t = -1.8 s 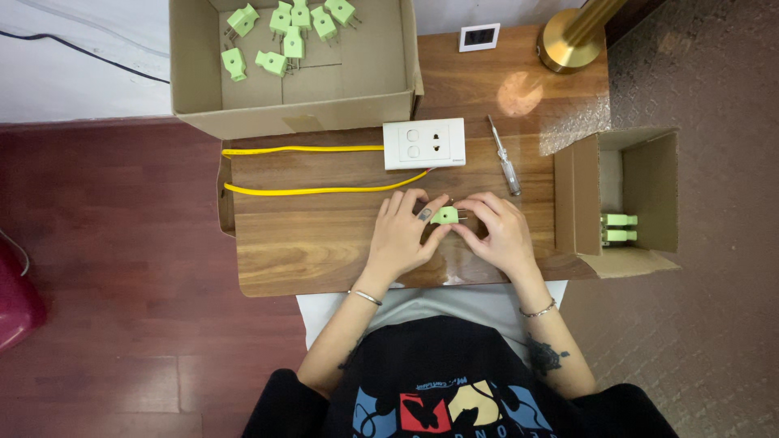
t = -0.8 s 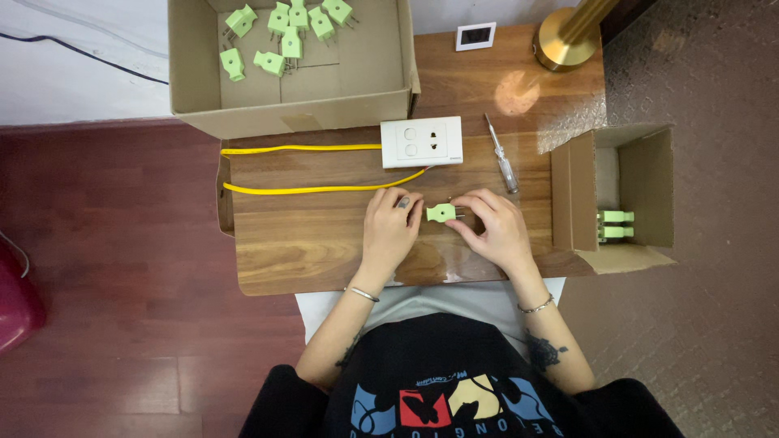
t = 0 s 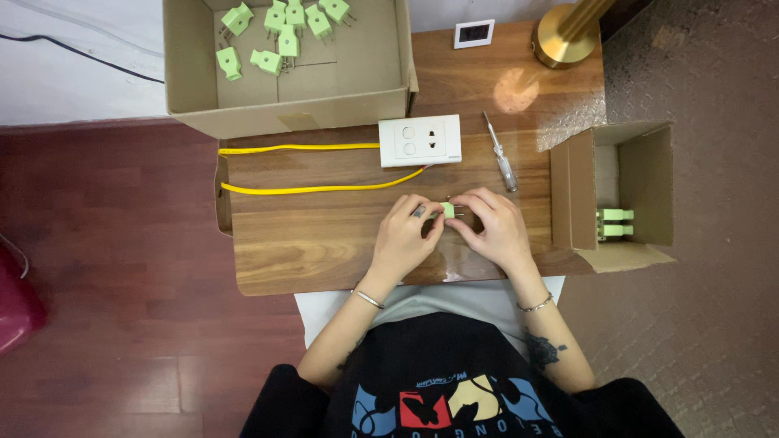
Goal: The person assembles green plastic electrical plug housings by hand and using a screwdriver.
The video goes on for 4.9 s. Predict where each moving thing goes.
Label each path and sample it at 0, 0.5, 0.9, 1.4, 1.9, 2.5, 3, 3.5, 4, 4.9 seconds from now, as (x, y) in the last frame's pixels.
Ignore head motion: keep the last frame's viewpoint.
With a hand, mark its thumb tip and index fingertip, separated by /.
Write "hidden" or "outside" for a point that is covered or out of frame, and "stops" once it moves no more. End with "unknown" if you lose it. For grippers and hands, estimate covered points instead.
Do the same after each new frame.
green plastic plug: (444, 211) (444, 210) (443, 211) (444, 211) (449, 218) (434, 188) (436, 188) (437, 190) stops
left hand: (439, 217)/(440, 214) (439, 219)/(440, 214) (439, 223)/(440, 215) (430, 223)/(440, 216) (432, 227)/(442, 219) (432, 202)/(431, 189) (435, 200)/(433, 189) (439, 204)/(438, 188) (443, 208)/(443, 193) (436, 206)/(439, 191)
right hand: (449, 221)/(452, 204) (449, 220)/(451, 203) (449, 220)/(451, 203) (448, 224)/(453, 204) (450, 228)/(455, 212) (461, 205)/(459, 196) (453, 194)/(454, 191) (455, 194)/(448, 193) (451, 198)/(449, 199) (463, 195)/(466, 192)

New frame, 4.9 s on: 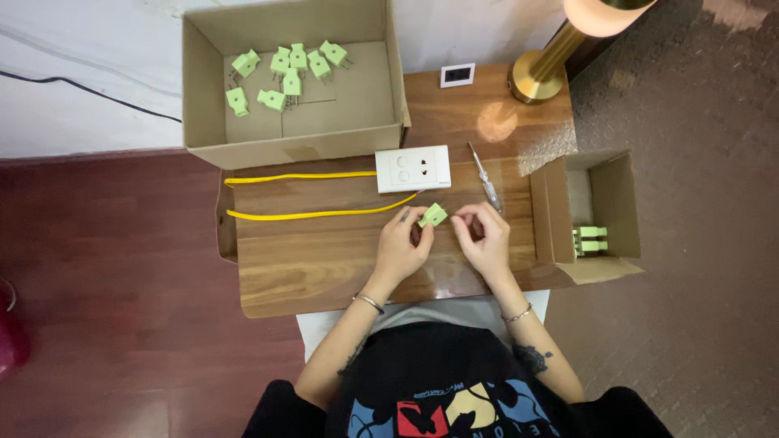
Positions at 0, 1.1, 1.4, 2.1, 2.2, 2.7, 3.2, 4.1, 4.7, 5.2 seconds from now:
clear-handled screwdriver: (484, 178) (483, 198) (494, 213) (468, 226) stops
right hand: (453, 217)/(456, 214) (485, 215)/(496, 213) (500, 225)/(504, 216) (480, 240)/(478, 230) (480, 238)/(479, 230) (475, 244)/(472, 229) (476, 235)/(474, 221) (467, 236)/(468, 226) (469, 235)/(477, 232) (471, 235)/(473, 221)

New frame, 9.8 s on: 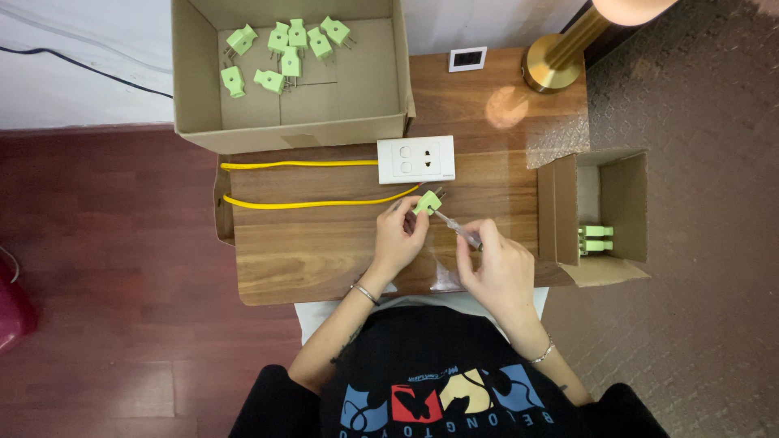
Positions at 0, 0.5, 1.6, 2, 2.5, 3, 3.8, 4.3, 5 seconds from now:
green plastic plug: (427, 203) (426, 204) (428, 203) (430, 203) (427, 202) (427, 196) (422, 204) (476, 204) hidden
clear-handled screwdriver: (456, 227) (455, 223) (460, 224) (463, 229) (458, 227) (473, 223) (478, 182) stops
left hand: (424, 214)/(426, 203) (422, 214)/(426, 204) (425, 213)/(427, 202) (426, 212)/(429, 201) (422, 212)/(425, 202) (422, 207)/(423, 197) (421, 218)/(418, 203) (475, 205)/(476, 198) (597, 227)/(603, 225)
right hand: (461, 241)/(468, 235) (454, 229)/(467, 232) (459, 227)/(476, 233) (463, 238)/(469, 231) (460, 236)/(470, 233) (474, 233)/(481, 227) (478, 201)/(488, 199) (483, 199)/(495, 195) (494, 194)/(500, 187)

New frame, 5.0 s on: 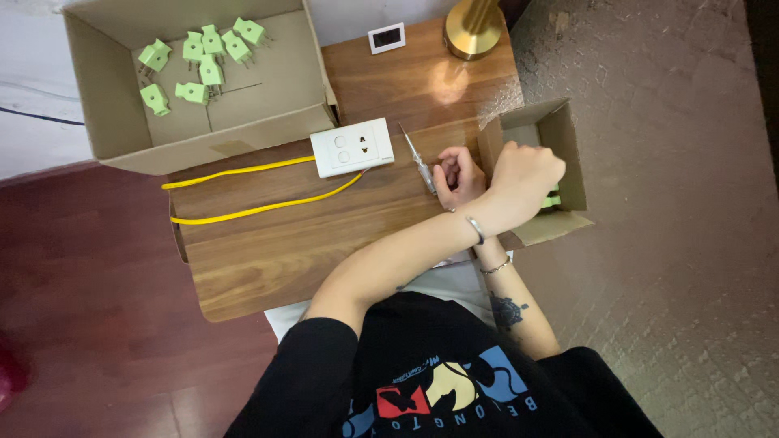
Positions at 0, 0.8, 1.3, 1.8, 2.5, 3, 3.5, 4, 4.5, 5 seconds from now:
green plastic plug: (211, 71) (211, 71) (211, 71) (211, 71) hidden hidden (306, 122) (382, 200) (379, 194) (379, 194)
left hand: (538, 182)/(542, 179) (557, 196)/(556, 193) (431, 431)/(472, 406) (338, 363)/(351, 354) (212, 65)/(211, 67) (214, 62)/(195, 48) (310, 137)/(307, 112) (383, 212)/(370, 218) (383, 205)/(371, 196) (383, 203)/(374, 185)
right hand: (436, 168)/(440, 159) (437, 166)/(440, 157) (429, 162)/(431, 152) (430, 161)/(431, 151) (433, 165)/(435, 159) (433, 164)/(436, 157) (435, 165)/(436, 155) (434, 164)/(435, 155) (432, 164)/(434, 156) (420, 172)/(432, 168)

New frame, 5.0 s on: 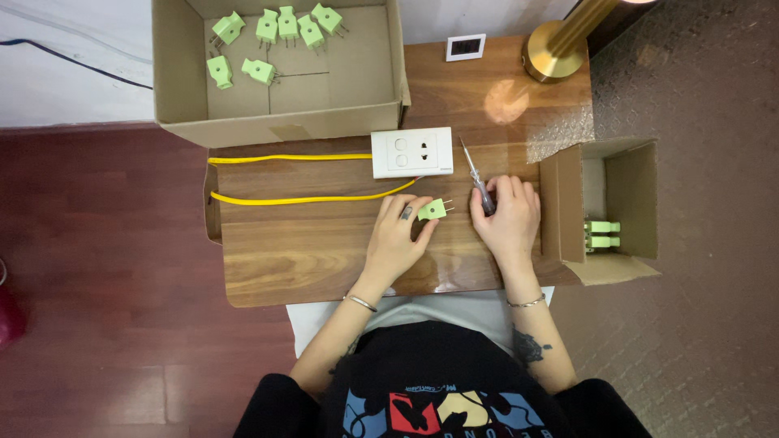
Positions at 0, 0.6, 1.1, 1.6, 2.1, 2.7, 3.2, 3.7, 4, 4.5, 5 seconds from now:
clear-handled screwdriver: (476, 178) (496, 191) (457, 201) (449, 201) (448, 201) (452, 196) (444, 199) (442, 208) (444, 214) (447, 204) (442, 211)
right hand: (475, 195)/(490, 193) (486, 190)/(501, 186) (441, 203)/(461, 196) (436, 204)/(448, 195) (441, 201)/(441, 201) (443, 203)/(441, 188) (448, 203)/(434, 183) (445, 209)/(429, 205) (428, 229)/(435, 200) (444, 211)/(432, 187) (438, 214)/(430, 209)

